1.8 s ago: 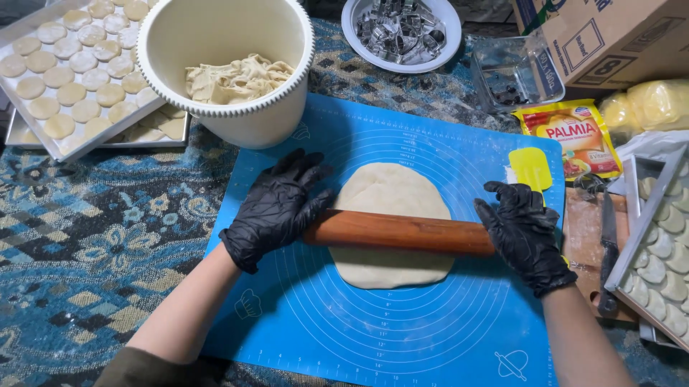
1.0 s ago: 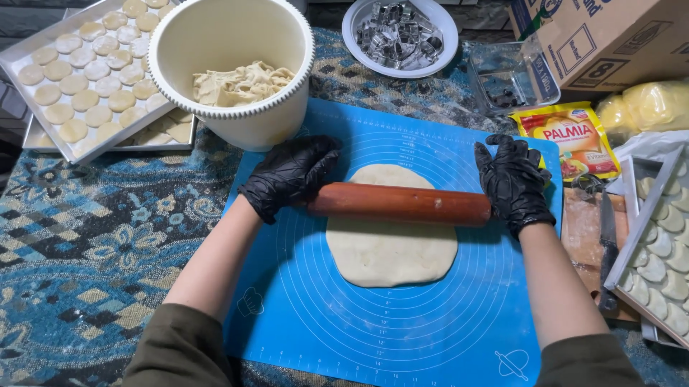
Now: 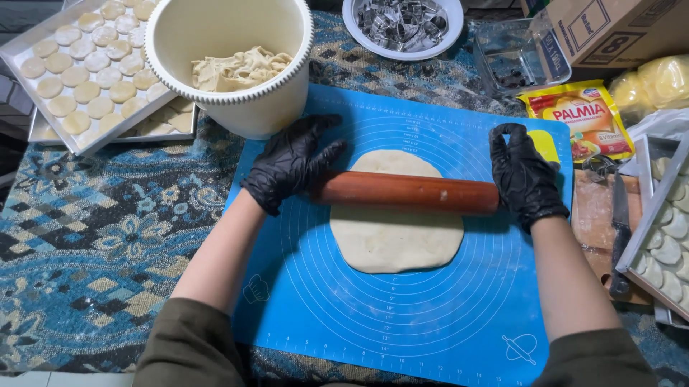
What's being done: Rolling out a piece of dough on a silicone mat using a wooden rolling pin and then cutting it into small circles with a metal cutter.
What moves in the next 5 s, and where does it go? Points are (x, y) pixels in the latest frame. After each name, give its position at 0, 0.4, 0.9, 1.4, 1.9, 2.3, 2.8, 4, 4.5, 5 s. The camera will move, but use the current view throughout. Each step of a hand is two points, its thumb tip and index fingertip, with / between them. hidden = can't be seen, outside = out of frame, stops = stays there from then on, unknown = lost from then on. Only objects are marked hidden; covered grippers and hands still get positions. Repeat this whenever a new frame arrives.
wooden rolling pin: (407, 192) (404, 198) (403, 195) (402, 197) (408, 226) (408, 234) (405, 235) (406, 229) (404, 211) (401, 200)
left hand: (341, 145)/(339, 121) (333, 156)/(334, 129) (328, 142)/(337, 130) (325, 138)/(338, 135) (329, 206)/(338, 180) (329, 235)/(333, 204) (323, 239)/(328, 206) (320, 220)/(335, 196) (327, 161)/(330, 158) (328, 147)/(335, 135)
right hand: (495, 134)/(500, 132) (492, 145)/(493, 143) (494, 141)/(500, 134) (498, 144)/(499, 136) (493, 208)/(497, 211) (496, 219)/(501, 226) (501, 224)/(496, 224) (498, 210)/(488, 192) (489, 156)/(499, 144) (481, 140)/(492, 129)

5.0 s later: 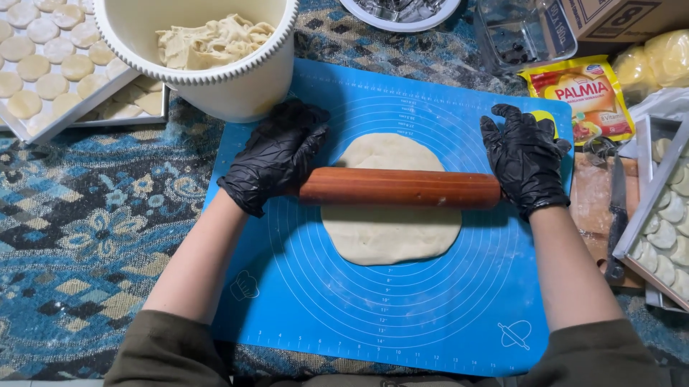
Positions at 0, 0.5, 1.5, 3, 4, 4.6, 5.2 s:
wooden rolling pin: (399, 188) (399, 217) (400, 248) (409, 285) (400, 202) (406, 251) (403, 240)
left hand: (322, 133)/(328, 119) (321, 179)/(324, 147) (311, 241)/(325, 200) (315, 302)/(316, 267) (327, 147)/(321, 144) (319, 222)/(333, 186) (335, 231)/(334, 176)
right hand: (484, 123)/(494, 110) (492, 162)/(494, 143) (494, 220)/(490, 191) (479, 293)/(505, 270) (490, 150)/(493, 126) (496, 216)/(507, 218) (516, 176)/(523, 182)

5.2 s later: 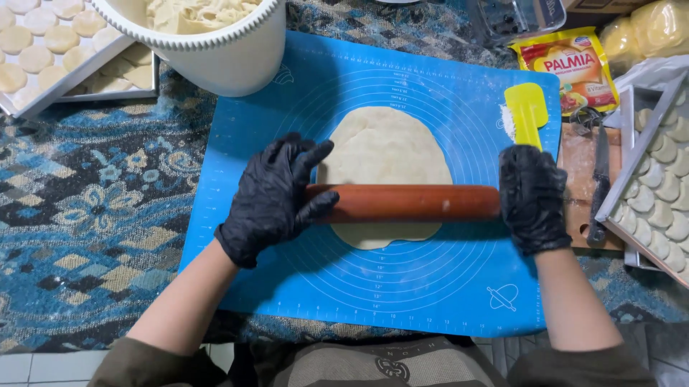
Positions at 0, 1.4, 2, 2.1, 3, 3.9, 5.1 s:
wooden rolling pin: (401, 203) (407, 116) (411, 79) (408, 66) (403, 71) stops
crescent-shaped metal cutter: (587, 118) (587, 118) (587, 118) (587, 118) hidden (422, 221) hidden
left hand: (333, 199)/(332, 143) (336, 97)/(332, 75) (342, 36)/(335, 12) (344, 27)/(345, 4) (405, 155)/(395, 104) (369, 180)/(374, 141) (237, 102)/(244, 92)
right hand: (508, 144)/(515, 151) (478, 86)/(497, 78) (522, 17)/(537, 11) (522, 20)/(530, 21) (572, 132)/(579, 128) (427, 230)/(418, 211) (357, 220)/(351, 168)

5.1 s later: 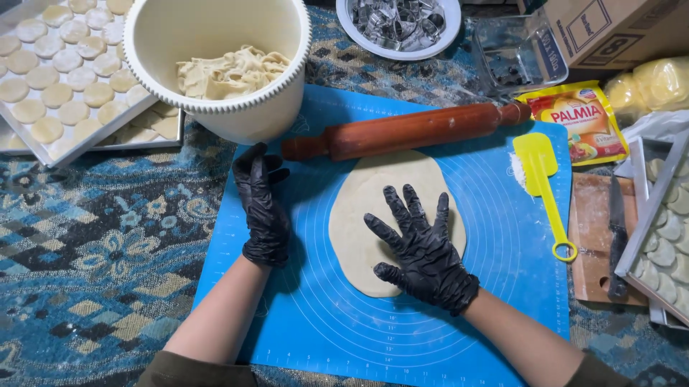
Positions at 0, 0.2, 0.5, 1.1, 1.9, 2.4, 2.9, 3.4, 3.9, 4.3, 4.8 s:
crescent-shaped metal cutter: hidden hidden hidden hidden hidden hidden hidden (433, 272) (432, 273) (434, 273) (450, 247)
left hand: (255, 156)/(262, 145) (256, 157)/(263, 148) (256, 156)/(265, 147) (263, 152)/(271, 143) (272, 153)/(273, 142) (282, 154)/(274, 132) (275, 153)/(268, 138) (277, 150)/(268, 135) (280, 150)/(269, 134) (283, 151)/(271, 134) (289, 152)/(277, 136)
right hand: (369, 271)/(363, 218) (365, 273)/(357, 224) (367, 266)/(359, 218) (371, 269)/(362, 221) (380, 247)/(374, 212) (394, 233)/(394, 199) (408, 221)/(415, 186) (421, 251)/(423, 231) (440, 267)/(435, 257) (429, 267)/(422, 249) (456, 238)/(457, 235)

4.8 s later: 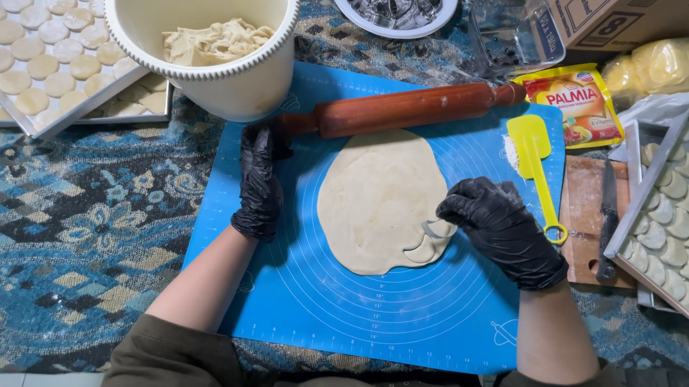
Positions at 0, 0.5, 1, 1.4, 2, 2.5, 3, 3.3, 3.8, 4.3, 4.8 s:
crescent-shaped metal cutter: (437, 230) (439, 227) (433, 219) hidden hidden hidden (442, 221) (441, 221) (448, 214) (440, 193) (432, 189)
left hand: (277, 132)/(265, 116) (281, 132)/(271, 117) (284, 135)/(273, 118) (284, 135)/(272, 117) (288, 138)/(276, 118) (279, 130)/(276, 118) (298, 122)/(275, 111) (294, 126)/(246, 107) (268, 160)/(259, 119) (286, 148)/(258, 113) (289, 145)/(260, 113)
right hand: (443, 221)/(444, 218) (455, 222)/(429, 208) (442, 213)/(427, 190) (399, 193)/(415, 146) (393, 202)/(386, 168) (409, 193)/(426, 154) (461, 186)/(446, 176) (443, 212)/(450, 212) (454, 203)/(456, 198) (440, 172)/(448, 170) (427, 174)/(435, 166)

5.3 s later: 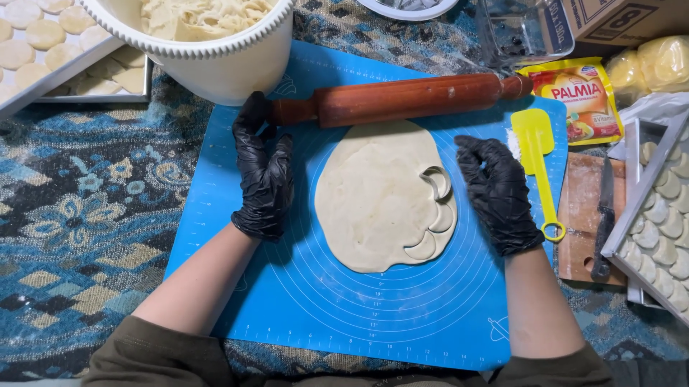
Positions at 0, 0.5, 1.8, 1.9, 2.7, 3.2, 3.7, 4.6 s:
crescent-shaped metal cutter: (437, 183) hidden hidden hidden (436, 181) (438, 182) (438, 153) (430, 151)
left hand: (290, 130)/(256, 96) (292, 128)/(262, 95) (297, 130)/(266, 97) (297, 129)/(266, 96) (303, 128)/(273, 95) stops
right hand: (454, 151)/(455, 138) (401, 141)/(423, 94) (428, 125)/(449, 88) (430, 126)/(450, 88) (434, 175)/(442, 173) (446, 172)/(449, 163) (445, 144)/(449, 151) (446, 113)/(456, 112)

